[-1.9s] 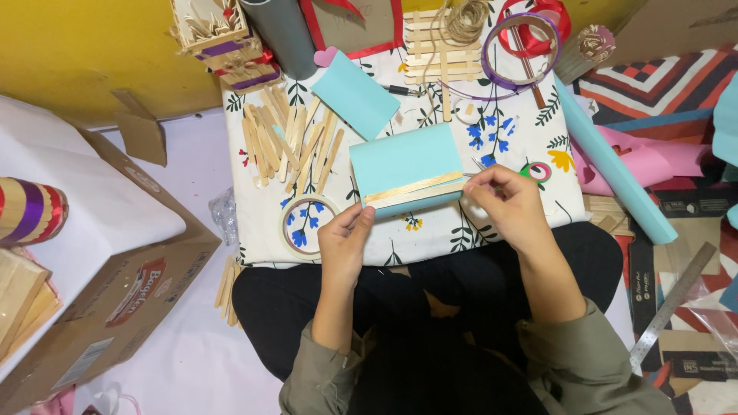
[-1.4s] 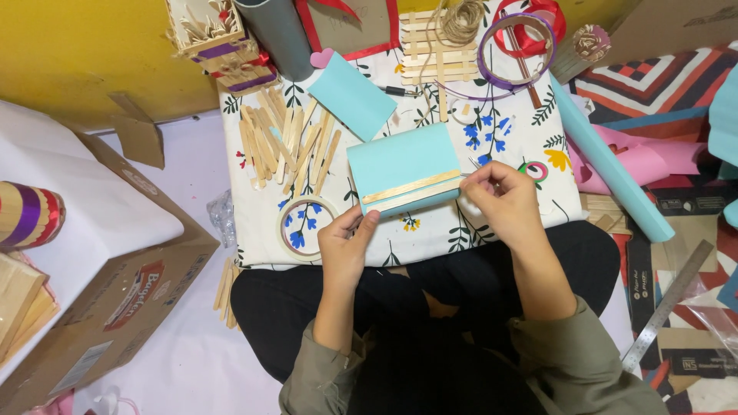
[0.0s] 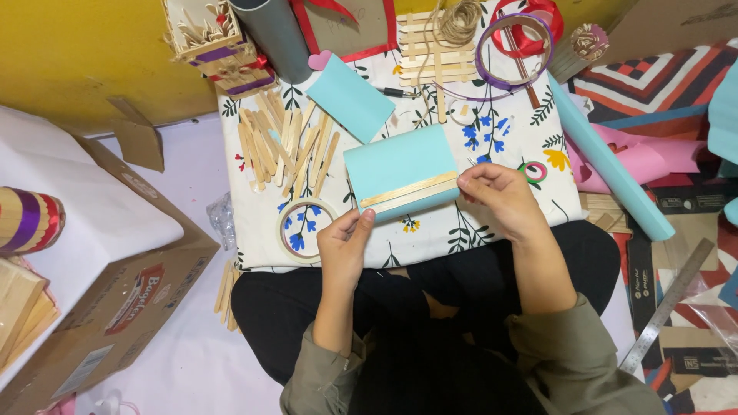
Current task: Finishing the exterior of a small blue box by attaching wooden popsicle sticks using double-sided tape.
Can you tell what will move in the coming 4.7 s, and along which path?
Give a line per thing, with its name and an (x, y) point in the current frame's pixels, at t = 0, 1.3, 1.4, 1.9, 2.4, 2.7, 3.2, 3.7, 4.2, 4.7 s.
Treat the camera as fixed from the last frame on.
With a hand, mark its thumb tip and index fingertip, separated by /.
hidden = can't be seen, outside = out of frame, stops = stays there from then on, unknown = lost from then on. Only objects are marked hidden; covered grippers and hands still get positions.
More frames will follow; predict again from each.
pale popsicle stick: (412, 196) (382, 205) (382, 205) (401, 198) (408, 194) stops
left hand: (369, 212)/(371, 205) (378, 217)/(377, 208) (377, 216)/(376, 207) (371, 214)/(374, 212) (369, 212)/(375, 213) (370, 214)/(375, 215) (375, 199)/(379, 203) (370, 195)/(374, 188) (371, 194)/(373, 187) (377, 191)/(367, 179)
right hand: (460, 181)/(459, 180) (394, 200)/(394, 197) (394, 201)/(394, 198) (408, 203)/(427, 169) (435, 190)/(447, 162) (436, 188)/(442, 167) (437, 190)/(441, 172) (438, 180)/(446, 151) (437, 172)/(445, 151) (433, 171)/(443, 156)

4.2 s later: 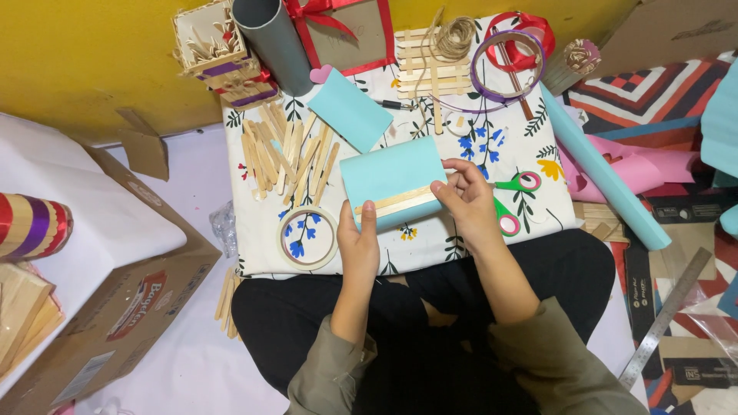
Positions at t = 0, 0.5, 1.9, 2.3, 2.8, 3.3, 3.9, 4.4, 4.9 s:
left hand: (368, 204)/(370, 198) (374, 201)/(365, 190) (376, 216)/(376, 211) (374, 209)/(375, 206) (370, 202)/(372, 198) (365, 192)/(372, 194) (389, 201)/(379, 193) (389, 201)/(376, 189) (292, 236)/(284, 215)
right hand: (431, 183)/(439, 163) (428, 182)/(437, 167) (432, 179)/(443, 166) (432, 176)/(443, 165) (429, 176)/(442, 163) (468, 162)/(443, 164) (464, 189)/(451, 175) (443, 184)/(453, 176) (538, 191)/(523, 180)

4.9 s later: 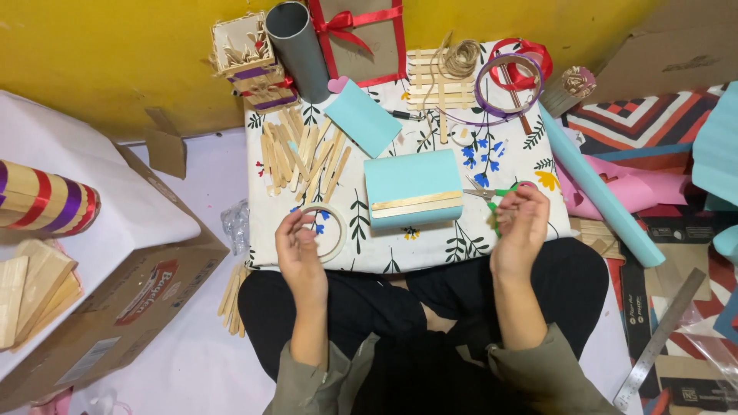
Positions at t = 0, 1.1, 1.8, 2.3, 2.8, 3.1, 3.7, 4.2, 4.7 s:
light blue paper-covered box: (413, 188) (413, 188) (413, 188) (413, 188) (413, 188) (413, 188) (413, 188) (402, 165) (402, 165)
pale popsicle stick: (416, 207) (416, 207) (416, 207) (416, 207) (416, 207) (416, 207) (416, 207) (402, 183) (403, 185)
popsicle stick with blue patch: (296, 154) (296, 154) (281, 162) (385, 221) (407, 222) (416, 249) (408, 240) stops
left hand: (306, 229)/(299, 212) (274, 185)/(276, 183) (272, 180)/(276, 180) (370, 264)/(371, 258) (399, 270)/(398, 264) (383, 265)/(389, 263) (368, 245)/(354, 230) (371, 208)/(352, 182) (300, 150)/(272, 138)
right hand: (533, 198)/(520, 188) (401, 300)/(399, 295) (425, 283)/(430, 275) (401, 242)/(397, 222) (395, 266)/(397, 264) (465, 242)/(465, 240) (456, 227)/(462, 215) (431, 202)/(444, 188) (436, 202)/(445, 190)

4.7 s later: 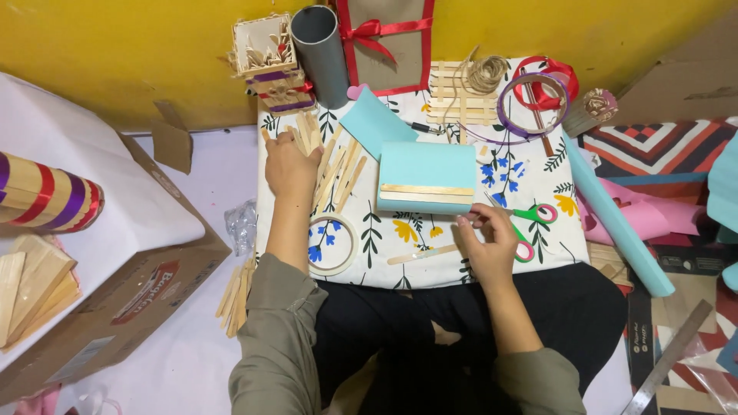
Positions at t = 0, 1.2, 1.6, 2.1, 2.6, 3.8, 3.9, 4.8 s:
white double-sided tape roll: (329, 243) (329, 243) (330, 243) (326, 253) (388, 275) (388, 277) (387, 277) (395, 292)
green-handled scissors: (519, 219) (519, 219) (519, 220) (521, 224) (558, 254) (503, 310) (504, 303) (425, 322)
white tape strip: hidden hidden hidden hidden hidden (435, 298) (435, 289) (427, 280)
left hand: (319, 152)/(291, 139) (384, 240)/(366, 223) (359, 263)/(348, 242) (323, 278)/(315, 253) (410, 308)/(402, 285) (412, 304)/(411, 290) (406, 299)/(408, 290) (405, 295)/(405, 291)
right hand: (459, 217)/(469, 206) (503, 242)/(499, 230) (528, 243)/(524, 221) (529, 249)/(536, 220) (527, 281)/(535, 249) (455, 307)/(477, 292) (457, 300)/(480, 284) (407, 361)/(412, 330)

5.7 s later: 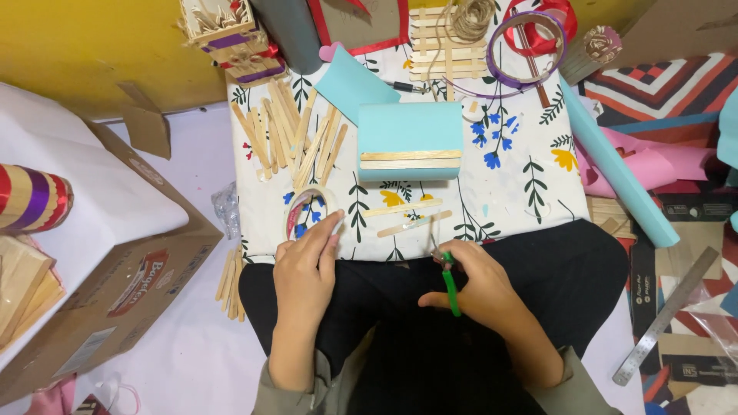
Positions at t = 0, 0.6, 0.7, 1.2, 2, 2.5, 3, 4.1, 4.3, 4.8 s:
green-handled scissors: (445, 272) (427, 295) (427, 294) (428, 296) (417, 295) (416, 291) (417, 291) (426, 280) (440, 269) (459, 242)
white tape strip: (431, 236) (407, 265) (410, 267) (387, 245) (401, 246) (400, 244) (401, 244) (403, 277) (400, 271) (393, 266)
left hand: (335, 239)/(334, 207) (402, 277)/(400, 278) (400, 278)/(401, 275) (387, 265)/(383, 261) (402, 270)/(381, 252) (399, 268)/(378, 253) (400, 268)/(380, 256) (404, 286)/(387, 269) (398, 288)/(386, 266) (393, 258)/(395, 261)
right hand: (419, 306)/(435, 261) (430, 321)/(428, 274) (429, 321)/(428, 276) (404, 335)/(411, 293) (401, 341)/(407, 305) (396, 331)/(414, 310) (395, 330)/(414, 313) (408, 314)/(423, 252) (436, 286)/(436, 236) (462, 267)/(458, 218)

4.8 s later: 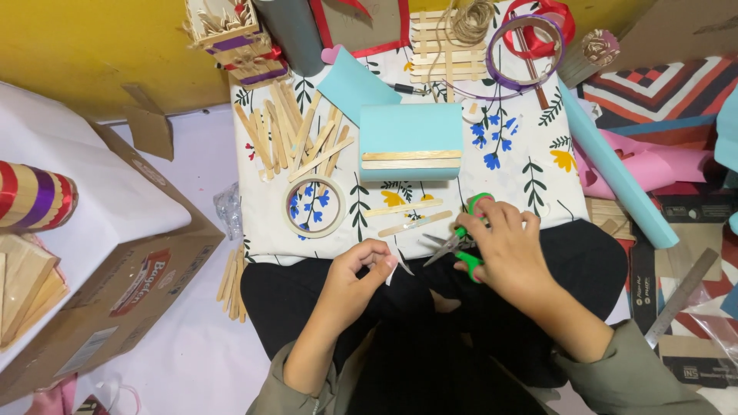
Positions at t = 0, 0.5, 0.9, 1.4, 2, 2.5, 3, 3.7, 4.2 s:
green-handled scissors: (460, 243) (505, 188) stops
white tape strip: (394, 266) (398, 249) (414, 254) (435, 261) (423, 257) (413, 271) (421, 257) (413, 228) (413, 225)
second white tape strip: (405, 264) hidden hidden hidden (401, 245) (371, 255) hidden hidden hidden
left hand: (395, 259)/(396, 261) (399, 266)/(401, 238) (416, 275)/(398, 222) (437, 304)/(419, 244) (422, 258)/(408, 221) (401, 293)/(405, 281) (407, 290)/(404, 257) (392, 234)/(397, 228) (382, 232)/(402, 229)
right hand: (463, 269)/(459, 220) (521, 219)/(525, 173) (435, 270)/(428, 249) (440, 230)/(439, 222) (431, 262)/(428, 259) (432, 283)/(427, 262) (441, 260)/(438, 257) (435, 226)/(433, 229) (431, 225)/(434, 226)

